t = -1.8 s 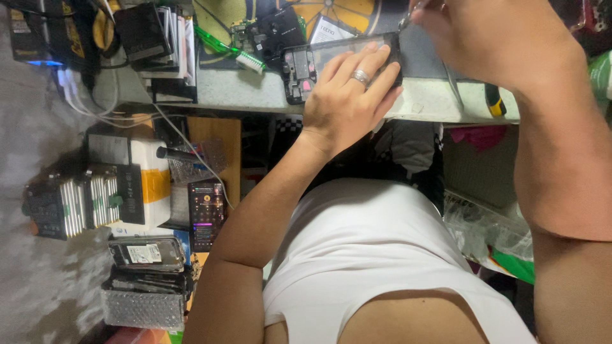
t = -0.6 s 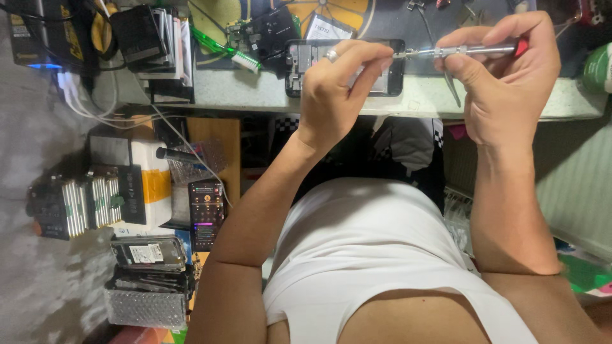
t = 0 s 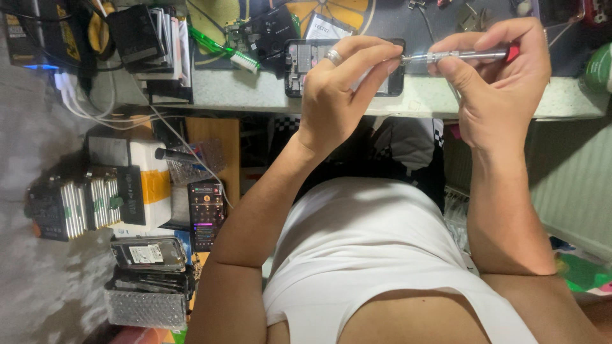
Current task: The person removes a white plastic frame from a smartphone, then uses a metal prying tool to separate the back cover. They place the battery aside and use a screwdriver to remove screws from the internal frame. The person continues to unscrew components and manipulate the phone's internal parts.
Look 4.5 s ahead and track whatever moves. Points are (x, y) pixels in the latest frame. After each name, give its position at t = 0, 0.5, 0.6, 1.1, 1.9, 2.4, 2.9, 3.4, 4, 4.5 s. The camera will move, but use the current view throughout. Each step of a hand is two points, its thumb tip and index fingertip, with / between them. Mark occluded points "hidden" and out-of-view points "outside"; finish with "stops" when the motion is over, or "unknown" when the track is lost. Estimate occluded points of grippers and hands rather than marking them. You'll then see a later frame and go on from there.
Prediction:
silver screwdriver with red cap: (461, 55) (473, 47) (466, 46) (458, 44) (429, 29) (423, 24) (428, 25) (429, 23) (430, 26) (440, 28)
left hand: (392, 64)/(395, 47) (394, 97)/(392, 69) (394, 94)/(392, 67) (395, 87)/(388, 65) stops
right hand: (441, 59)/(485, 47) (469, 58)/(498, 46) (464, 55)/(488, 44) (451, 51)/(469, 43) (417, 41)/(433, 32) (416, 38)/(433, 24) (423, 36)/(436, 23) (425, 38)/(437, 24) (422, 40)/(436, 23) (430, 41)/(441, 27)

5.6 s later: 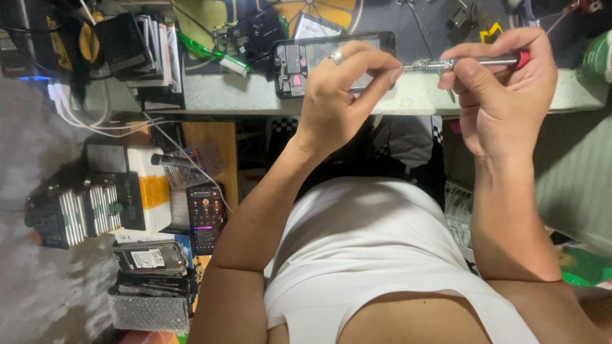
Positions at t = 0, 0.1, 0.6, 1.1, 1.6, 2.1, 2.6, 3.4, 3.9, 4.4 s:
silver screwdriver with red cap: (466, 63) (464, 64) (469, 59) (459, 69) (465, 67) (454, 49) (448, 43) (417, 30) (418, 24) (425, 24)
left hand: (395, 73)/(395, 66) (394, 75)/(394, 68) (389, 56)/(393, 46) (393, 69)/(392, 59) (379, 84)/(376, 69) (382, 82)/(378, 66) stops
right hand: (465, 62)/(498, 53) (465, 59)/(495, 55) (473, 58)/(499, 58) (457, 66)/(489, 64) (454, 70)/(498, 57) (438, 52)/(462, 44) (430, 46)/(449, 37) (408, 38)/(418, 29) (399, 41)/(421, 25) (405, 42)/(426, 27)

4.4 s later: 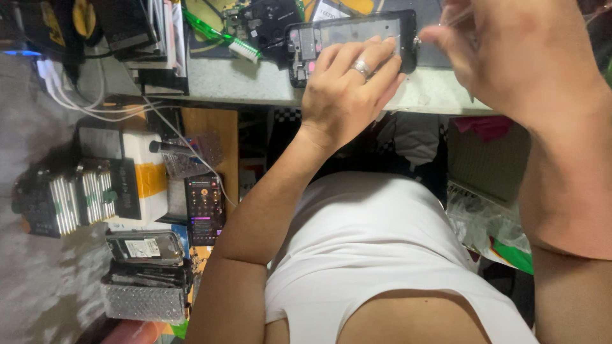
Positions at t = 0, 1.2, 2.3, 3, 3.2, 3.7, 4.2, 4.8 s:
opened black smartphone: (352, 49) (352, 50) (363, 61) (363, 61) (359, 53) stops
silver screwdriver with red cap: (456, 18) (469, 35) (491, 64) (500, 63) (492, 59) (476, 53) (473, 52) (439, 38)
left hand: (398, 75)/(395, 59) (400, 75)/(396, 59) (410, 73)/(410, 67) (408, 88)/(405, 71) (404, 85)/(398, 69) (405, 81)/(399, 65) stops
right hand: (432, 37)/(457, 21) (459, 44)/(476, 36) (476, 75)/(524, 58) (488, 74)/(528, 60) (480, 66)/(517, 54) (456, 52)/(481, 50) (453, 51)/(475, 45) (437, 43)/(457, 40)

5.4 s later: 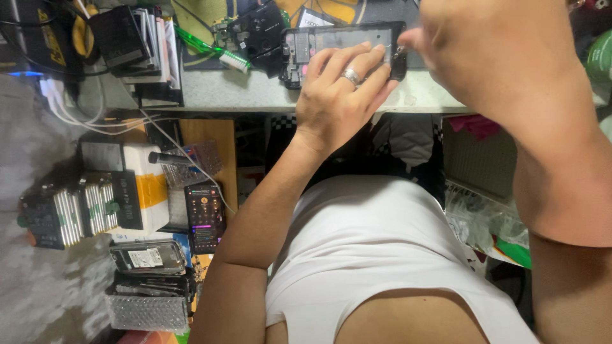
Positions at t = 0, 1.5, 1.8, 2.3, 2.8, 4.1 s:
silver screwdriver with red cap: (404, 49) (411, 45) (432, 37) (466, 48) (465, 73) (466, 75)
left hand: (392, 80)/(384, 68) (391, 79)/(384, 68) (391, 78)/(383, 67) (391, 77)/(383, 66) (387, 80)/(390, 57) (398, 76)/(401, 67)
right hand: (420, 46)/(453, 31) (414, 47)/(425, 41) (421, 46)/(433, 36) (454, 55)/(469, 51) (456, 74)/(490, 60) (465, 72)/(491, 70)

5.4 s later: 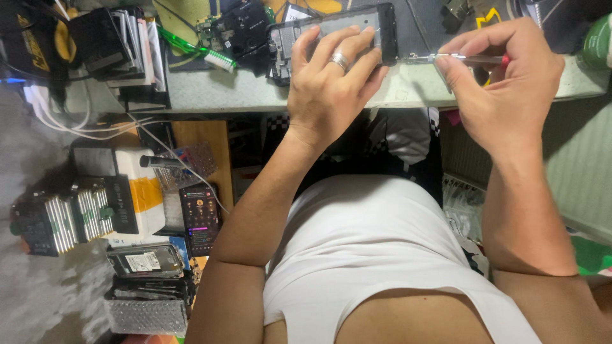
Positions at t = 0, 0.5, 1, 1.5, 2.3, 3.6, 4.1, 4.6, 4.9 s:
silver screwdriver with red cap: (453, 58) (454, 56) (440, 44) (457, 44) (421, 46) (426, 44) (427, 45) (435, 55) (456, 62)
right hand: (452, 63)/(472, 57) (452, 54)/(469, 53) (423, 53)/(432, 47) (434, 46)/(450, 45) (404, 59)/(414, 33) (419, 49)/(427, 36) (419, 53)/(432, 36) (430, 60)/(439, 47) (446, 64)/(455, 64)

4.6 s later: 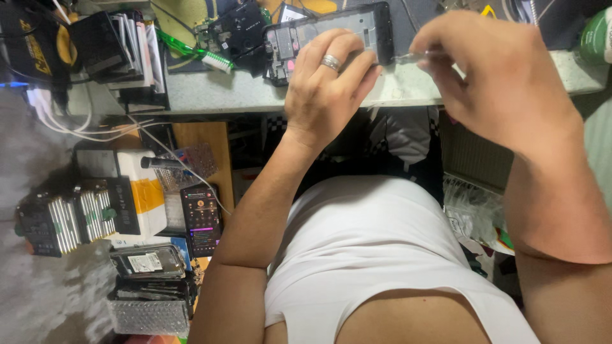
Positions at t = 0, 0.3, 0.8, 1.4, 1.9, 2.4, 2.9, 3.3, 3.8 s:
silver screwdriver with red cap: (430, 55) (451, 62) (458, 68) (452, 73) (466, 68) (446, 68) (437, 71) (432, 57) (401, 48)
left hand: (376, 67)/(369, 56) (374, 69)/(371, 61) (385, 76)/(383, 63) (392, 80)/(389, 65) (457, 278)/(479, 273) (385, 87)/(391, 69) (363, 73)/(367, 63) stops
right hand: (426, 60)/(433, 47) (441, 64)/(450, 64) (455, 70)/(481, 58) (449, 75)/(477, 68) (456, 71)/(487, 67) (436, 72)/(461, 68) (428, 69)/(450, 67) (418, 58)/(435, 57) (401, 62)/(415, 44)

